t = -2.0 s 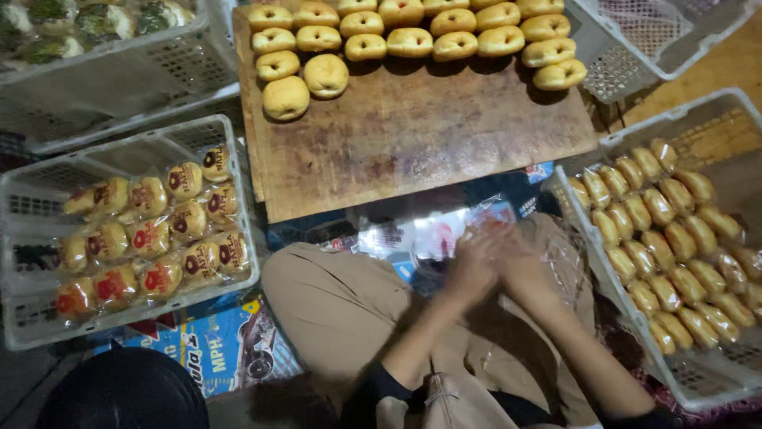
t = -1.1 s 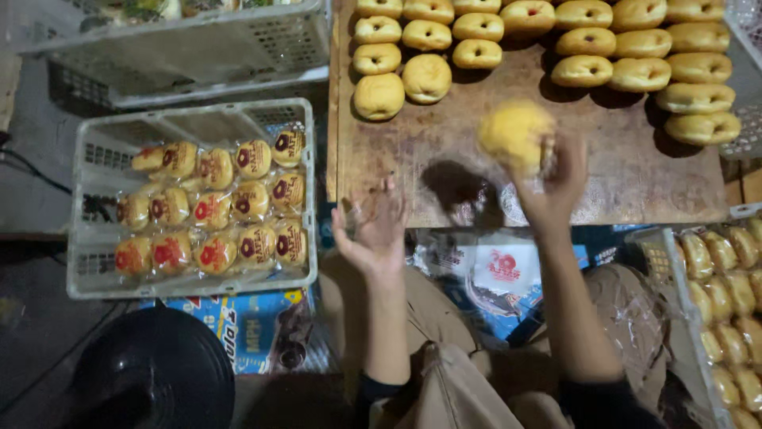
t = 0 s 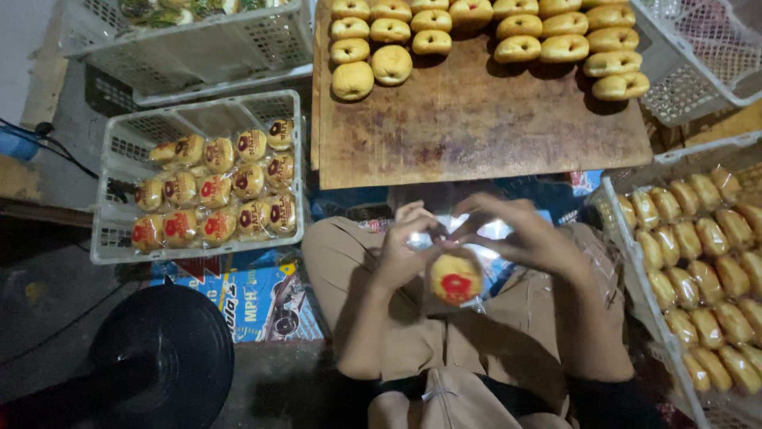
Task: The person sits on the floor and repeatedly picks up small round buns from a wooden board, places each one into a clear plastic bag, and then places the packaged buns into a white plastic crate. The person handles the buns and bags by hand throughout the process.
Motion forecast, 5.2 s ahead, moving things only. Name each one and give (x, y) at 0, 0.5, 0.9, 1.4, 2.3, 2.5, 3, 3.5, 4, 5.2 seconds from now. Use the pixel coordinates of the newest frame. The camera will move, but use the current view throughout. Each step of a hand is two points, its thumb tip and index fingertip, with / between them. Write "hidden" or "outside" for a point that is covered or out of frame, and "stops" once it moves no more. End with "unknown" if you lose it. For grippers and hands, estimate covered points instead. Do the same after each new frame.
round golden bun: (455, 278) (447, 243) (409, 261) (377, 279) (547, 199) stops
round golden bun: (391, 64) (391, 64) (391, 64) (391, 64) (391, 64) (391, 64) (404, 84) (352, 195) (411, 282) (327, 272)
clear plastic bag with red logo: (455, 274) (445, 250) (409, 255) (378, 283) (547, 199) stops
clear plastic bag with red logo: (480, 234) (480, 234) (480, 234) (480, 234) (484, 183) (320, 176) (275, 163) (328, 186) (395, 280) (323, 270)
left hand: (443, 241)/(441, 227) (456, 249)/(452, 243) (389, 213)/(388, 216) (351, 253)/(344, 264) (410, 196)/(389, 165) (263, 128)/(267, 127) (187, 128)/(216, 110) (266, 173)/(269, 148) (340, 247)/(337, 242) (287, 263)/(282, 273)
right hand: (472, 244)/(463, 220) (468, 275)/(464, 259) (479, 241)/(470, 202) (422, 238)/(427, 249) (407, 205)/(416, 167) (333, 147)/(332, 137) (333, 60)/(341, 36) (312, 188)/(305, 142) (361, 251)/(344, 205) (327, 264)/(333, 274)

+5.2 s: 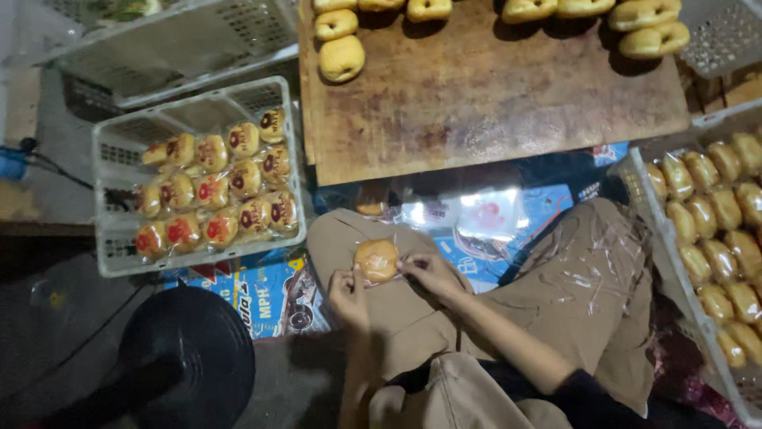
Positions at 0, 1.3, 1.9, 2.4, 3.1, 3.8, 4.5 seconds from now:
round golden bun: (376, 260) (676, 196) (612, 199) stops
round golden bun: (583, 6) (583, 6) (583, 6) (583, 6) (426, 132) (363, 221) (350, 230)
clear plastic bag with red logo: (376, 260) (675, 193) (612, 199) stops
clear plastic bag with red logo: (489, 213) (489, 213) (446, 193) (374, 154) (308, 146) (344, 222) (334, 235)
left hand: (356, 266)/(352, 276) (471, 226)/(473, 220) (402, 212)/(402, 204) (352, 186)/(342, 137) (282, 154)/(298, 136) (325, 208)/(321, 184) (316, 251)/(312, 243)
right hand: (399, 262)/(405, 273) (707, 172)/(731, 173) (447, 182)/(452, 180) (394, 200)/(396, 159) (373, 135)/(390, 109) (355, 237)/(341, 209) (369, 239)/(362, 229)

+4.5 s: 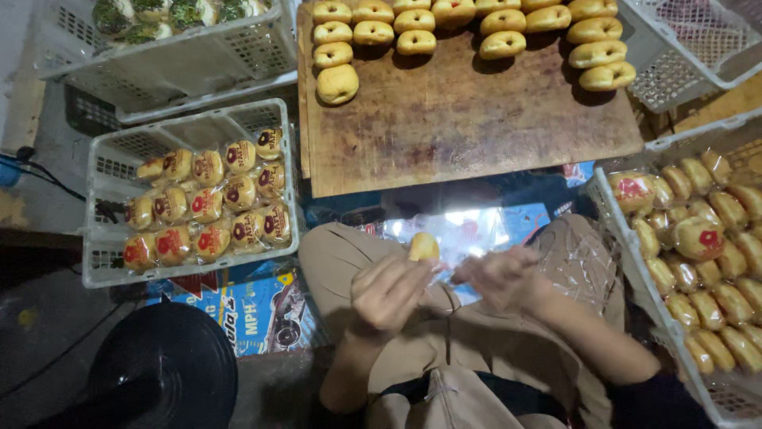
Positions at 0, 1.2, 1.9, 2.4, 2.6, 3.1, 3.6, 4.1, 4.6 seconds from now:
round golden bun: (698, 237) (698, 237) (663, 216) (616, 209) (608, 214) (568, 210) stops
round golden bun: (424, 249) (648, 250) (603, 259) stops
clear plastic bag with red logo: (698, 237) (698, 237) (663, 216) (616, 209) (608, 214) (568, 210) stops
clear plastic bag with red logo: (425, 253) (652, 249) (603, 259) stops
clear plastic bag with maroon logo: hidden hidden hidden hidden hidden (377, 214) (359, 210) (361, 208) (396, 151)
left hand: (424, 270)/(423, 259) (461, 260)/(462, 252) (409, 262)/(412, 262) (410, 264)/(411, 262) (395, 264)/(397, 263) (361, 258)/(363, 257) (357, 246)/(355, 243) (374, 207)/(345, 193) (381, 146)/(389, 146)
right hand: (464, 258)/(463, 245) (639, 251)/(664, 244) (647, 224)/(681, 207) (606, 220)/(637, 190) (598, 222)/(613, 204) (534, 193)/(532, 175) (365, 192)/(366, 176) (386, 231)/(384, 224) (439, 182)/(433, 164)

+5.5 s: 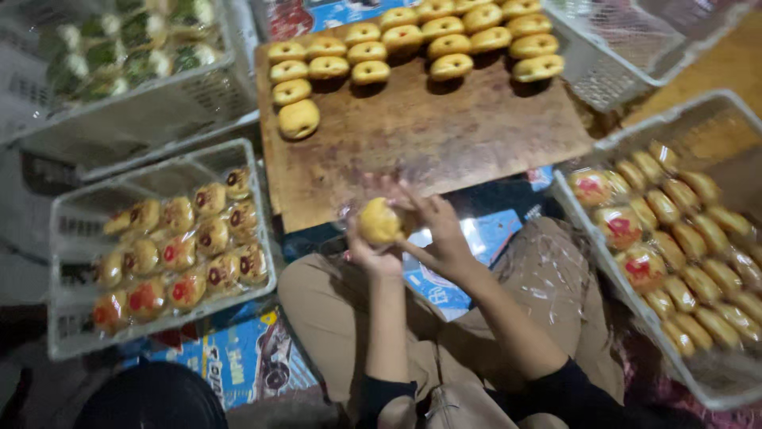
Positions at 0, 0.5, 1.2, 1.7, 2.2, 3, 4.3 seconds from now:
round golden bun: (380, 222) (381, 231) (440, 300) (407, 281) (337, 267) hidden hidden
round golden bun: (538, 68) (538, 68) (538, 68) (538, 68) (538, 68) (538, 68) (379, 197)
clear plastic bag with maroon logo: (370, 219) (380, 229) (453, 301) (412, 285) (336, 265) hidden hidden
clear plastic bag with maroon logo: hidden hidden hidden hidden hidden (345, 218) (342, 200)
left hand: (348, 219)/(363, 200) (357, 234)/(364, 207) (442, 281)/(433, 275) (408, 305)/(408, 299) (309, 275)/(308, 273) (338, 207)/(332, 204) (306, 201)/(326, 177)
right hand: (394, 242)/(403, 182) (422, 258)/(398, 217) (473, 278)/(454, 251) (442, 300)/(436, 290) (360, 263)/(368, 267) (348, 211)/(348, 207) (381, 221)/(408, 160)

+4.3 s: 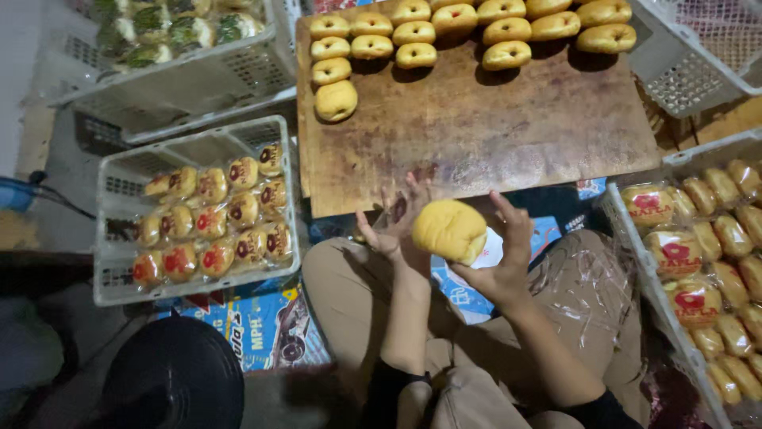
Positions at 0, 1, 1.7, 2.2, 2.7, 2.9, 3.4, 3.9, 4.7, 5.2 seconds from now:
round golden bun: (450, 231) (439, 293) (452, 185) (452, 185) (452, 185) (452, 185) (400, 201) (356, 275) (372, 295) (331, 284)
clear plastic bag with maroon logo: (398, 214) (348, 249) (385, 264) (418, 310) (440, 249) (399, 266) (336, 241) (360, 256) (377, 264) (341, 265)
left hand: (358, 213)/(381, 187) (283, 274)/(308, 231) (355, 264)/(383, 252) (407, 293)/(421, 293) (428, 317)/(436, 296) (387, 278)/(397, 254) (296, 237)/(325, 220) (322, 255)/(345, 233) (312, 302)/(327, 234) (333, 301)/(322, 235)
right hand: (448, 258)/(494, 195) (432, 330)/(473, 273) (410, 304)/(415, 269) (426, 319)/(424, 308) (429, 298)/(430, 275) (391, 314)/(389, 271) (391, 212)/(429, 177) (360, 294)/(379, 241) (377, 306)/(425, 263) (380, 302)/(394, 258)

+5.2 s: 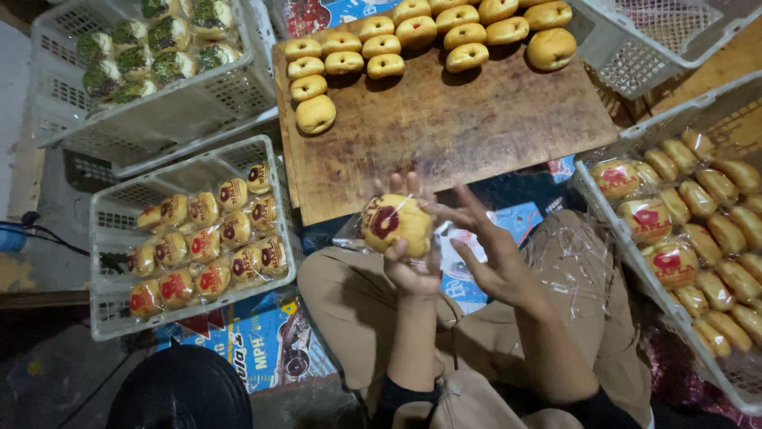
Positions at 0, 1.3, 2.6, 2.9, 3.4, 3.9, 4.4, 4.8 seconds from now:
round golden bun: (398, 225) (482, 258) (343, 246) (345, 277) (333, 233) stops
clear plastic bag with maroon logo: (389, 224) (475, 260) (344, 247) (349, 278) (334, 233) stops
clear plastic bag with maroon logo: hidden hidden hidden hidden (363, 233) (394, 239) (392, 236) (401, 216)
left hand: (406, 240)/(374, 178) (460, 285)/(460, 274) (305, 239)/(310, 239) (319, 281)/(316, 287) (322, 227)/(307, 217) (387, 231)/(381, 231) (394, 237)/(388, 237) (383, 207)/(389, 188)
right hand: (453, 245)/(470, 183) (484, 289)/(478, 270) (361, 220)/(369, 228) (374, 263)/(381, 273) (354, 197)/(357, 176) (365, 204)/(368, 183) (405, 253)/(404, 251) (422, 271)/(405, 221)

